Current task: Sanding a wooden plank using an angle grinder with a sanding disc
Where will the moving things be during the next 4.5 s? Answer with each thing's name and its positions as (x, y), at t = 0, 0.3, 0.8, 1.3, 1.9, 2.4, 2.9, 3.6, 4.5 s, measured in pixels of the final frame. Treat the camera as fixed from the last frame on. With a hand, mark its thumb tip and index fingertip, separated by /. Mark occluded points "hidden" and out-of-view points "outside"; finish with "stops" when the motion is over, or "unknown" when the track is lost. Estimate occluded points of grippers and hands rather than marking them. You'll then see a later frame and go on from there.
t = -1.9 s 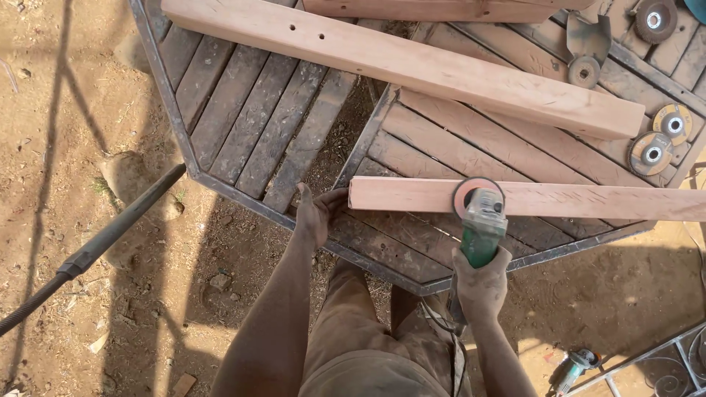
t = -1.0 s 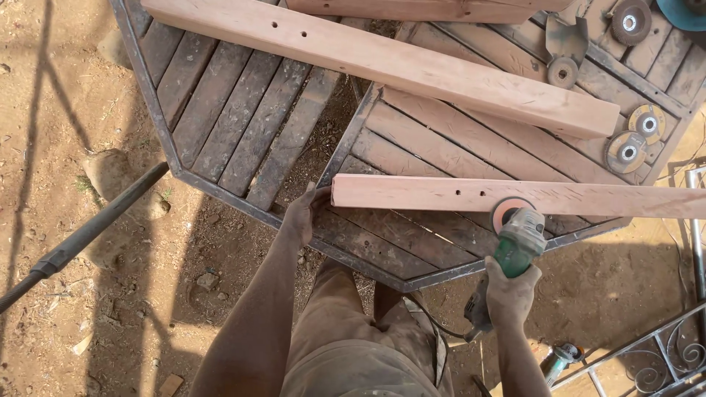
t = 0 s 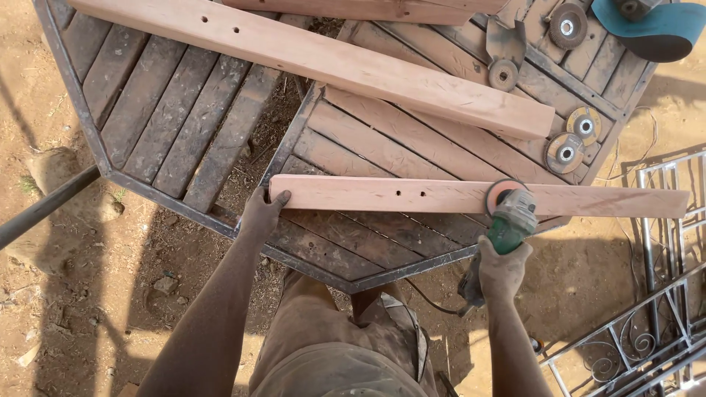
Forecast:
green angle grinder with sanding disc: (510, 223) (374, 212) (507, 234) (317, 216) (490, 256) (320, 231) (487, 251) (282, 215) (602, 225)
left hand: (294, 195)/(277, 198) (294, 195)/(278, 199) (291, 196)/(279, 199) (218, 199)/(270, 198) (220, 198)/(269, 199) (218, 198)/(268, 200) (222, 199)/(269, 200) (203, 214)/(248, 205) (375, 204)/(342, 194)
right hand: (477, 240)/(512, 244) (373, 250)/(399, 228) (476, 253)/(507, 259) (315, 255)/(341, 229) (462, 272)/(491, 278) (316, 269)/(343, 246) (461, 273)/(493, 273) (283, 253)/(310, 223) (578, 246)/(609, 248)

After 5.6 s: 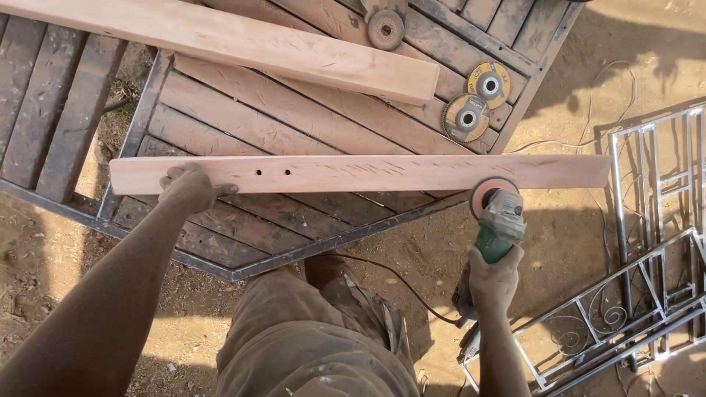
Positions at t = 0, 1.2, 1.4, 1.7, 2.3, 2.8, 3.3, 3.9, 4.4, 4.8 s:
green angle grinder with sanding disc: (499, 224) (407, 198) (339, 203) (452, 187) (317, 193) (381, 200) (129, 197) (287, 203) (522, 190) (569, 187)
narrow wooden plank with two holes: (359, 173) (353, 173) (354, 174) (357, 172) (364, 175) (376, 167) (376, 167) (376, 167) (346, 171) (346, 171)
left hand: (236, 188)/(186, 171) (237, 190)/(188, 174) (236, 189)/(189, 174) (235, 188)/(189, 174) (233, 190)/(194, 177) (88, 185)/(92, 195) (39, 216)/(86, 199) (86, 197)/(97, 206) (329, 187)/(317, 152) (376, 193)/(387, 151)
right hand: (470, 252)/(501, 249) (394, 235)/(424, 216) (346, 241)/(369, 210) (428, 224)/(464, 212) (316, 233)/(343, 207) (357, 232)/(393, 223) (136, 241)/(162, 205) (275, 239)/(310, 217) (497, 214)/(531, 215) (537, 212)/(570, 215)

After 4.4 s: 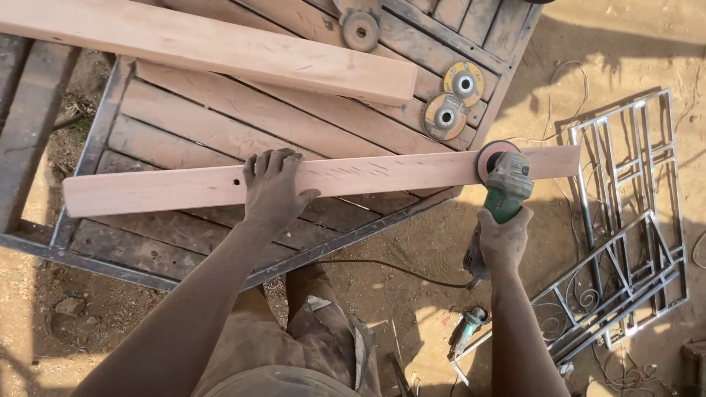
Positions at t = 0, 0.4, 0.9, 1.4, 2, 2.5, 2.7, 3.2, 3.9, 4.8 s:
green angle grinder with sanding disc: (506, 185) (550, 179) (391, 206) (519, 193) (434, 206) (408, 214) (391, 221) (410, 220) (551, 213) (516, 212)
narrow wooden plank with two holes: (328, 178) (328, 178) (258, 185) (262, 182) (258, 182) (260, 183) (257, 183) (259, 182) (261, 184) (255, 183)
left hand: (314, 195)/(299, 159) (361, 198)/(370, 155) (276, 199)/(277, 160) (274, 201)/(280, 162) (274, 193)/(278, 161) (276, 185)/(278, 164) (272, 186)/(275, 159) (273, 189)/(275, 158) (279, 204)/(277, 162) (277, 199)/(274, 164)
right hand: (484, 211)/(516, 209) (522, 206)/(553, 206) (391, 242)/(418, 215) (496, 219)/(524, 216) (426, 241)/(455, 220) (404, 249)/(432, 225) (390, 260)/(419, 233) (403, 257)/(432, 233) (525, 234)/(554, 232) (497, 237)/(521, 229)

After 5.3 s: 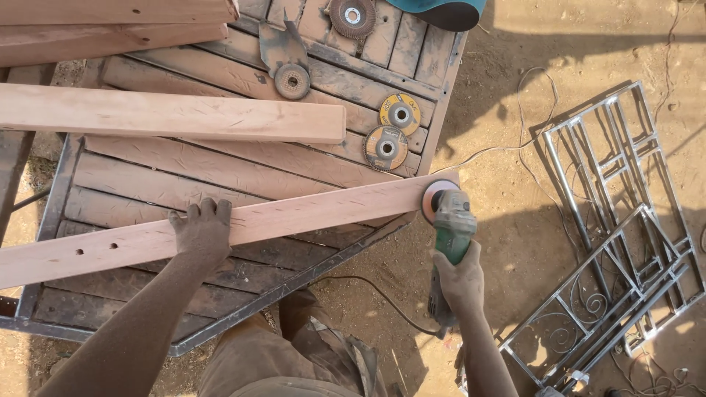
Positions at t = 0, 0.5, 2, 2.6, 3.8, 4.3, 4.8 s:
green angle grinder with sanding disc: (452, 223) (444, 211) (398, 218) (332, 234) (343, 217) (447, 208) (160, 253)
narrow wooden plank with two holes: (216, 228) (215, 229) (209, 231) (200, 233) (199, 233) (190, 235) (181, 236)
left hand: (230, 241)/(223, 211) (231, 240)/(223, 210) (222, 229)/(222, 212) (224, 239)/(219, 209) (168, 257)/(130, 228) (171, 256)/(124, 231) (65, 297)/(29, 271)
right hand: (434, 250)/(462, 241) (426, 242)/(455, 227) (387, 254)/(416, 231) (330, 273)/(356, 247) (347, 255)/(373, 227) (427, 235)/(458, 232) (164, 299)/(192, 266)

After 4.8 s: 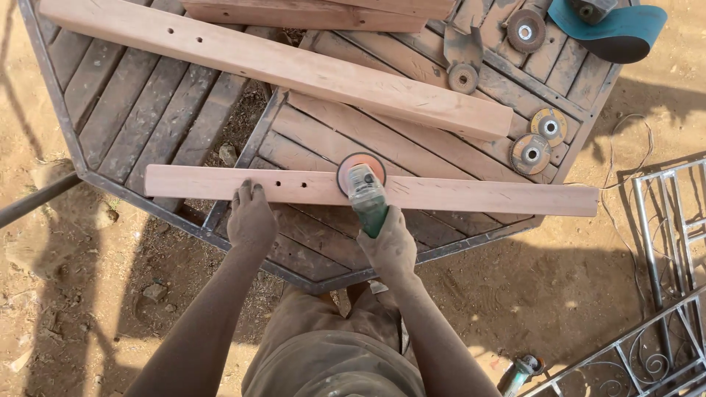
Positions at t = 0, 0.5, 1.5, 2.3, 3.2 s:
green angle grinder with sanding disc: (366, 197) (429, 217) (417, 236) (409, 217) (434, 218)
left hand: (277, 217)/(257, 189) (183, 204)/(166, 179) (173, 204)/(170, 185) (172, 205)/(166, 183) (180, 207)/(163, 183)
right hand: (363, 236)/(388, 215) (407, 244)/(437, 243) (390, 260)/(422, 264) (390, 245)/(421, 241) (415, 248)/(447, 242)

